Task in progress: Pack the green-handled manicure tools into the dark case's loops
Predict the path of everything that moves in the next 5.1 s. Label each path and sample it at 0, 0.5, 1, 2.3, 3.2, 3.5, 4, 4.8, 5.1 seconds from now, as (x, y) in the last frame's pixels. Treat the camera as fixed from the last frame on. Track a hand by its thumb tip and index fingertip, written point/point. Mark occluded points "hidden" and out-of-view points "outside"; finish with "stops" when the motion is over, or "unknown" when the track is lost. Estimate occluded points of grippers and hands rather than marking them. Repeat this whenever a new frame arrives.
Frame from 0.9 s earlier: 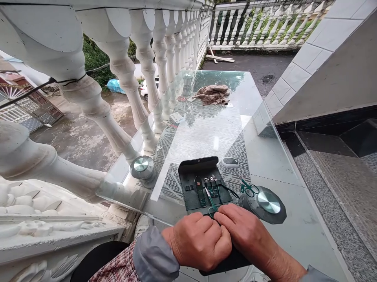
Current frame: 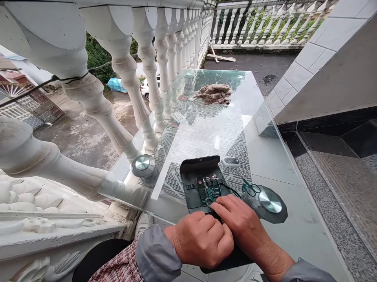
green-handled small scissors: (249, 186) (249, 186) (249, 186) (245, 184) (242, 184) (239, 186) (235, 184) (246, 181) (249, 184)
left hand: (226, 238)/(227, 231) (226, 237)/(227, 230) (226, 238)/(227, 231) (228, 244)/(229, 235) (228, 244)/(229, 235) (230, 246)/(231, 237) (230, 247)/(230, 237) (228, 243)/(229, 235) (230, 241)/(232, 232)
right hand: (220, 209)/(213, 211) (221, 209)/(211, 205) (223, 202)/(225, 203) (248, 180)/(249, 185) (242, 182)/(244, 186) (243, 183)/(244, 188) (237, 181)/(238, 183) (248, 178)/(250, 184) (246, 179)/(247, 180)

